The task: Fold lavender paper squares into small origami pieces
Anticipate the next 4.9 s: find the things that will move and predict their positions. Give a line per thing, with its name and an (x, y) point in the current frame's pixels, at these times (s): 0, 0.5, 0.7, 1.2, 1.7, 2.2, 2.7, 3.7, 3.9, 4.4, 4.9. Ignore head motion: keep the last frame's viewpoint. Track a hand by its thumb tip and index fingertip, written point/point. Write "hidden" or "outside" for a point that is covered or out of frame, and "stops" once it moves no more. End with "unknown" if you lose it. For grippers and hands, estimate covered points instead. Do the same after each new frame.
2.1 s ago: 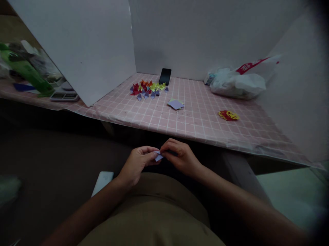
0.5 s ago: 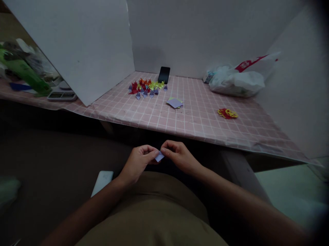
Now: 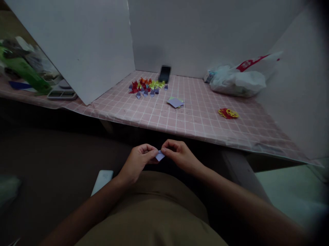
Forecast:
folded lavender paper: (160, 156) (160, 155) (159, 155) (160, 154) (157, 148) (158, 147) (158, 148) (159, 149) (158, 149) (157, 151) (161, 146)
left hand: (161, 150)/(159, 154) (159, 150)/(157, 152) (158, 150)/(157, 152) (160, 151)/(158, 152) (156, 146)/(153, 148) (158, 148)/(155, 149) (158, 149)/(155, 151) (159, 149)/(158, 149) (159, 148)/(159, 149) (157, 148)/(157, 149) (160, 151)/(161, 148)
right hand: (161, 149)/(163, 154) (162, 148)/(164, 153) (162, 149)/(163, 153) (164, 146)/(165, 153) (159, 152)/(158, 156) (162, 150)/(163, 152) (162, 149)/(164, 152) (162, 150)/(162, 154) (162, 149)/(162, 153) (161, 148)/(161, 146) (163, 147)/(166, 149)

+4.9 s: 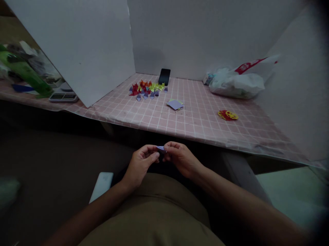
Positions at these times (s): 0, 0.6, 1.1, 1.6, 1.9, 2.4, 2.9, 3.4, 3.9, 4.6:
folded lavender paper: (161, 148) (160, 150) (158, 152) (159, 156) (156, 152) (160, 150) stops
left hand: (161, 153)/(161, 150) (158, 153)/(156, 151) (159, 154)/(158, 148) (159, 152)/(158, 153) (157, 149)/(156, 150) (159, 153)/(158, 151) (161, 155)/(159, 150) (159, 153)/(157, 151) (158, 153)/(156, 153) (159, 153)/(155, 153)
right hand: (163, 149)/(166, 151) (161, 149)/(164, 151) (163, 149)/(165, 153) (163, 150)/(162, 154) (159, 157)/(156, 159) (164, 151)/(165, 156) (164, 150)/(166, 155) (162, 151)/(164, 155) (162, 150)/(165, 153) (160, 152)/(163, 158)

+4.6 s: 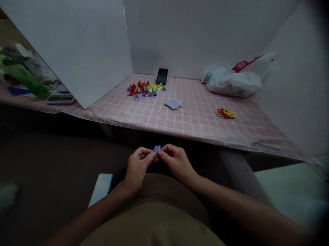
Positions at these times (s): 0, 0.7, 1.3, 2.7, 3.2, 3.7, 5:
right hand: (158, 152)/(161, 158) (158, 153)/(158, 152) (159, 152)/(159, 155) (159, 155)/(162, 156) (157, 154)/(160, 159) (157, 154)/(160, 159) (157, 154)/(159, 157)

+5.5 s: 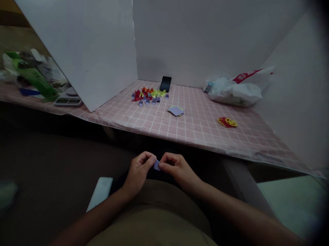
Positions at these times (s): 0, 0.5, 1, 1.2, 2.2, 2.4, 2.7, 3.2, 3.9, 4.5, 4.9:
folded lavender paper: (157, 165) (161, 164) (160, 166) (160, 169) (160, 173) (161, 170) (161, 169) (161, 162) (164, 153) (177, 136) (175, 139)
left hand: (156, 157)/(155, 163) (161, 163)/(161, 166) (160, 162)/(161, 169) (162, 165)/(161, 170) (163, 169)/(159, 174) (162, 167)/(160, 172) (163, 165)/(160, 171) (164, 163)/(160, 171) (167, 156)/(164, 165) (178, 133)/(175, 139) (178, 137)/(176, 143)
right hand: (158, 164)/(162, 169) (161, 159)/(164, 162) (160, 162)/(163, 162) (161, 164)/(163, 164) (159, 160)/(164, 171) (159, 160)/(166, 171) (159, 160)/(165, 167) (161, 157)/(167, 167) (167, 152)/(171, 160) (179, 130)/(181, 137) (176, 136)/(178, 139)

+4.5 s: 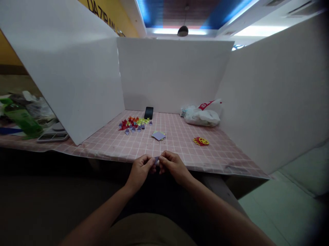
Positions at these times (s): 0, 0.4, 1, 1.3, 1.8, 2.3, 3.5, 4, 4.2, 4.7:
folded lavender paper: (157, 161) (156, 164) (156, 168) (157, 166) (157, 168) (154, 167) (151, 170) stops
left hand: (157, 158)/(156, 164) (157, 162)/(157, 168) (157, 164)/(157, 170) (158, 165)/(156, 168) (156, 168)/(155, 166) (153, 167)/(151, 169) (152, 169)/(150, 176) (150, 170)/(149, 174) (151, 172)/(150, 176) (151, 172)/(149, 173)
right hand: (158, 155)/(161, 161) (155, 161)/(158, 163) (156, 162)/(159, 169) (158, 160)/(160, 166) (157, 166)/(156, 167) (155, 167)/(156, 170) (150, 176)/(155, 182) (152, 171)/(154, 180) (151, 173)/(154, 180) (153, 174)/(153, 177)

